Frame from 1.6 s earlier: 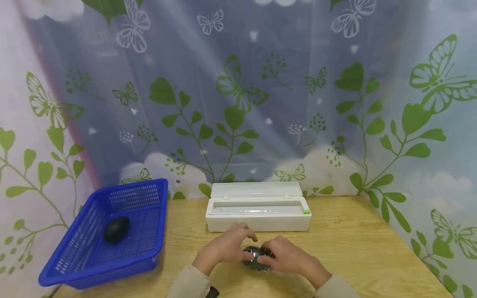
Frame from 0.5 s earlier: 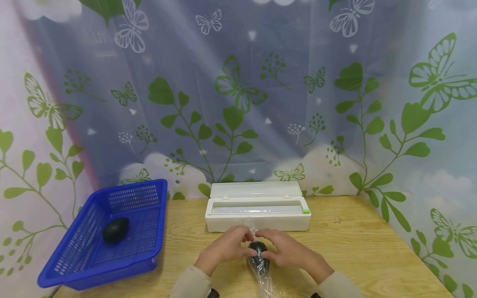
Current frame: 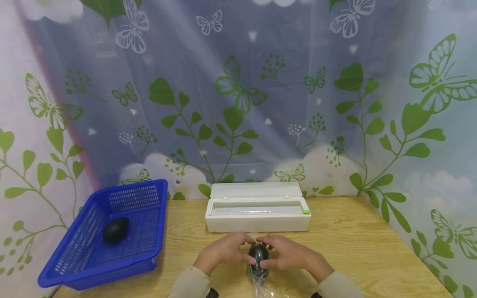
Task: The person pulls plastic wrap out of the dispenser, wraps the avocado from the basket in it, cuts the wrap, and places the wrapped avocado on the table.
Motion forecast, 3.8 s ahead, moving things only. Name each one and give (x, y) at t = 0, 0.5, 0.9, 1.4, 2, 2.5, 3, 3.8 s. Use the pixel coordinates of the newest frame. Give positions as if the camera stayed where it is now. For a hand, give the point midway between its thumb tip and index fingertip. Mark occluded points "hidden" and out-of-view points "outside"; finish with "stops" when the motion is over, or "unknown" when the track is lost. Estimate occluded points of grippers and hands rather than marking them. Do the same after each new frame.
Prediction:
avocado in plastic wrap: (258, 259) (259, 260) (259, 262) (258, 258) (254, 234) (256, 235) (257, 247) (258, 263)
left hand: (256, 249) (256, 252) (256, 254) (254, 251) (254, 231) (255, 231) (259, 234) (253, 240)
right hand: (257, 245) (261, 253) (259, 252) (257, 252) (257, 229) (261, 224) (262, 244) (261, 247)

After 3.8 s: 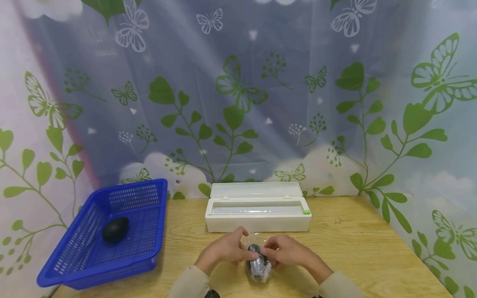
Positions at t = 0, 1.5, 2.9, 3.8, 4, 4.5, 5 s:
avocado in plastic wrap: (258, 263) (258, 265) (257, 268) (256, 267) (256, 267) (258, 264) (270, 254)
left hand: (253, 240) (254, 247) (253, 250) (253, 249) (254, 247) (256, 244) (267, 238)
right hand: (261, 247) (260, 244) (259, 249) (259, 249) (259, 248) (259, 247) (269, 238)

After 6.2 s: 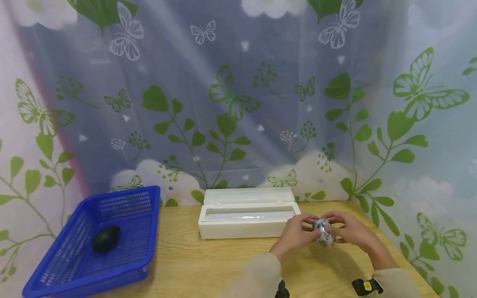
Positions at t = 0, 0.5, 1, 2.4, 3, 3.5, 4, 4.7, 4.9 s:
avocado in plastic wrap: (324, 232) (336, 238) (339, 241) hidden (335, 238) (334, 236) (353, 231) stops
left hand: (316, 222) (327, 228) (330, 230) (310, 231) (292, 219) (258, 206) (224, 208) (220, 215) (216, 214)
right hand: (319, 219) (329, 224) (331, 226) unknown

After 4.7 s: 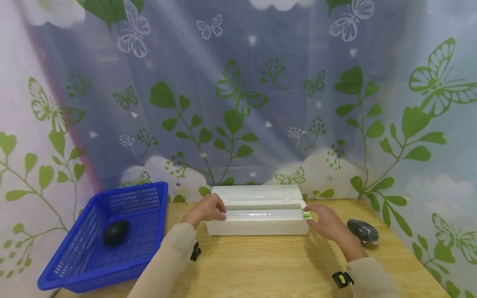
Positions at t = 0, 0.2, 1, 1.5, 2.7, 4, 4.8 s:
clear plastic wrap sheet: (259, 214) (258, 215) (257, 214) (258, 211) (257, 205) (256, 193) (255, 188)
left hand: (226, 212) (223, 211) (221, 206) (220, 201) (219, 196) (214, 174) (212, 165)
right hand: (302, 212) (295, 211) (289, 211) (289, 207) (291, 193) (293, 170) (295, 161)

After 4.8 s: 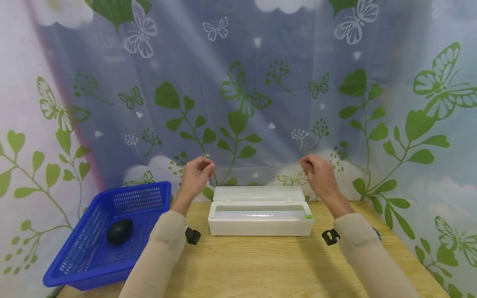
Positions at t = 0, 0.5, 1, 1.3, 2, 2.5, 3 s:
clear plastic wrap sheet: (259, 189) (258, 184) (258, 181) (258, 178) (259, 178) (259, 190) (260, 211)
left hand: (216, 165) (214, 159) (212, 151) (211, 148) (209, 147) (209, 166) (213, 204)
right hand: (298, 162) (300, 155) (303, 147) (302, 143) (306, 144) (310, 166) (304, 205)

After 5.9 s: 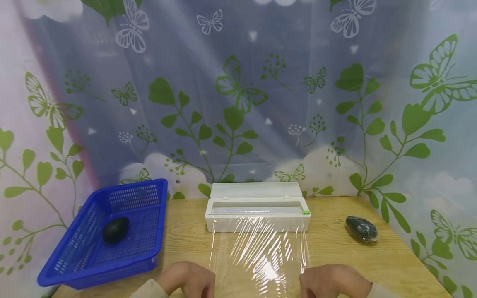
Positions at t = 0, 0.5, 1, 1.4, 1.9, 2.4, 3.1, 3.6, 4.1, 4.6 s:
bare dark avocado: (116, 229) (116, 229) (116, 229) (116, 229) (116, 229) (116, 229) (116, 229) (116, 229) (116, 229) (124, 224)

